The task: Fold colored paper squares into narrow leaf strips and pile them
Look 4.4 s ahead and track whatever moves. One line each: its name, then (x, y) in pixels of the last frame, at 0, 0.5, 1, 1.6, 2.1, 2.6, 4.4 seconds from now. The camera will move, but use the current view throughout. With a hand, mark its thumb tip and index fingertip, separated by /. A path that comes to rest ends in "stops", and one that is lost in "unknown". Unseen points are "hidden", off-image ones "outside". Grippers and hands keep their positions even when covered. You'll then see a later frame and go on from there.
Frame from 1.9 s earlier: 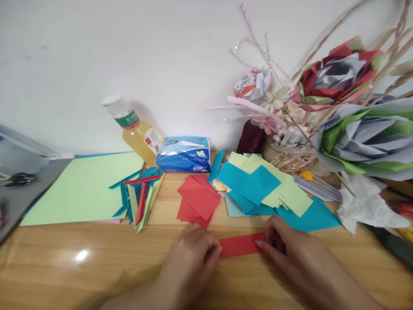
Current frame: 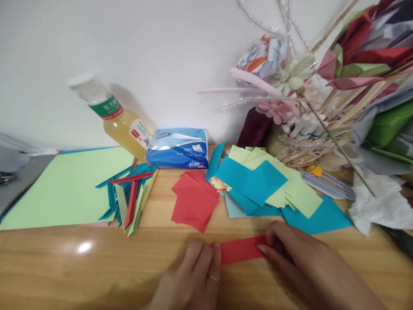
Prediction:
red paper piece: (239, 251) (233, 251) (233, 251) (229, 250) (229, 249) (231, 254) (247, 248)
left hand: (210, 267)/(219, 248) (212, 274)/(222, 252) (212, 279)/(221, 259) (205, 282)/(215, 258) (198, 283)/(209, 257) unknown

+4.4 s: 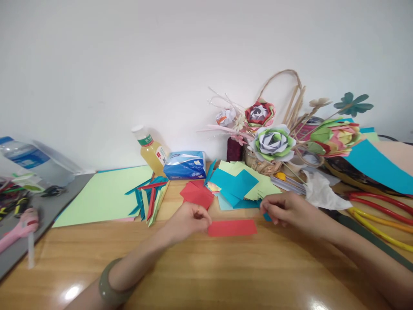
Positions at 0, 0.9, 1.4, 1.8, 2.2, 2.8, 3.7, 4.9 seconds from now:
red paper piece: (232, 227) (229, 229) (230, 233) (228, 239) (225, 226) (219, 244) (240, 237) (239, 229)
left hand: (210, 223)/(212, 229) (217, 232)/(223, 238) (214, 232)/(222, 235) (213, 222)/(223, 219) (211, 222)/(222, 214) (209, 227)/(228, 214) (226, 238)/(230, 239) (230, 260)/(228, 263)
right hand: (265, 208)/(268, 222) (244, 234)/(238, 239) (246, 234)/(243, 235) (247, 235)/(243, 243) (242, 243)/(230, 239) (247, 257)/(233, 254) (243, 242)/(244, 248) unknown

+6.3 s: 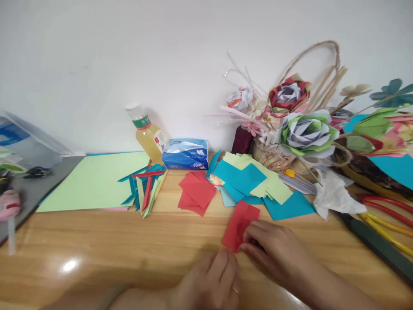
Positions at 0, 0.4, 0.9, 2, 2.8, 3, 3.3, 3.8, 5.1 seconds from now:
red paper piece: (239, 226) (239, 225) (239, 225) (239, 227) (252, 257) (248, 274) (251, 267) stops
left hand: (234, 277)/(235, 264) (231, 267)/(238, 252) (230, 267)/(238, 249) (228, 267)/(237, 254) (232, 239)/(229, 239) (236, 245)/(238, 243) (232, 248)/(236, 242) stops
right hand: (245, 240)/(249, 249) (243, 238)/(249, 246) (243, 238)/(247, 246) (252, 236)/(247, 235) (252, 244)/(248, 251) (249, 228)/(243, 227) (251, 232)/(245, 230) (249, 231)/(241, 223) (258, 248)/(244, 243)

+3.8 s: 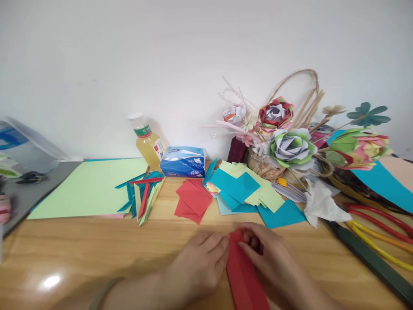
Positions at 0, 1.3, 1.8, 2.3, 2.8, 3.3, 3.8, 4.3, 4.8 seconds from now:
left hand: (227, 258)/(230, 247) (226, 256)/(230, 248) (227, 253)/(232, 245) (223, 253)/(230, 249) (224, 248)/(229, 241) (228, 255)/(230, 241) (226, 255)/(230, 241) (225, 248)/(230, 241) (225, 248)/(228, 241)
right hand: (243, 238)/(235, 230) (251, 254)/(238, 250) (247, 253)/(237, 254) (240, 253)/(233, 246) (241, 252)/(232, 245) (247, 257)/(232, 245) (255, 256)/(242, 241) (247, 248)/(233, 233) (245, 250)/(230, 238)

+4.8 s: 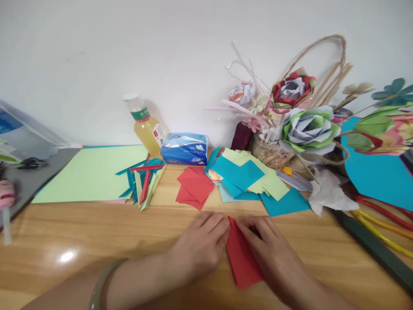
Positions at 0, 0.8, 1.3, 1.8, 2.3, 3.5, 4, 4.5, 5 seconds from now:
red paper piece: (242, 255) (241, 255) (243, 255) (243, 240) (241, 238) (238, 236) (237, 235) (238, 234) (231, 209)
left hand: (227, 235)/(230, 227) (225, 237)/(230, 227) (224, 237)/(232, 226) (227, 246)/(231, 242) (227, 273)/(230, 260) (229, 277)/(235, 257) (226, 265)/(230, 264) (228, 268)/(235, 255) (216, 236)/(224, 222)
right hand: (248, 236)/(232, 225) (255, 243)/(236, 229) (260, 244)/(243, 232) (250, 253)/(245, 255) (248, 260)/(244, 265) (244, 248)/(247, 260) (246, 248)/(248, 256) (247, 246)/(255, 254) (252, 270)/(232, 258)

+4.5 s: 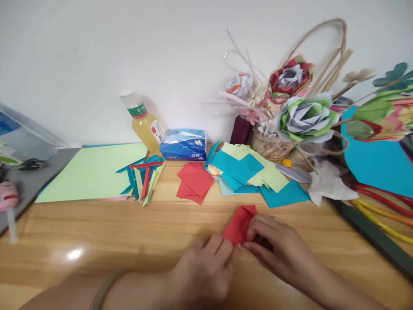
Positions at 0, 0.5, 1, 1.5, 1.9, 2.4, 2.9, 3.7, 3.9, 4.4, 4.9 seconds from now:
red paper piece: (239, 226) (231, 203) (248, 238) (248, 245) (247, 247) (246, 248) (247, 249) (247, 249) (247, 249) (234, 208) (236, 219)
left hand: (229, 258)/(236, 246) (217, 229)/(224, 215) (224, 236)/(229, 230) (223, 232)/(232, 227) (226, 229)/(231, 226) (227, 234)/(233, 228) (227, 235)/(233, 228) (228, 234)/(236, 225) (229, 234)/(237, 224) (224, 222)/(222, 211) (228, 228)/(227, 230)
right hand: (248, 237)/(255, 244) (253, 259)/(233, 248) (254, 223)/(245, 216) (248, 222)/(240, 215) (249, 225)/(237, 219) (251, 231)/(239, 226) (251, 238)/(242, 232) (253, 232)/(240, 226) (253, 234)/(241, 228) (256, 244)/(248, 238) (255, 227)/(250, 228)

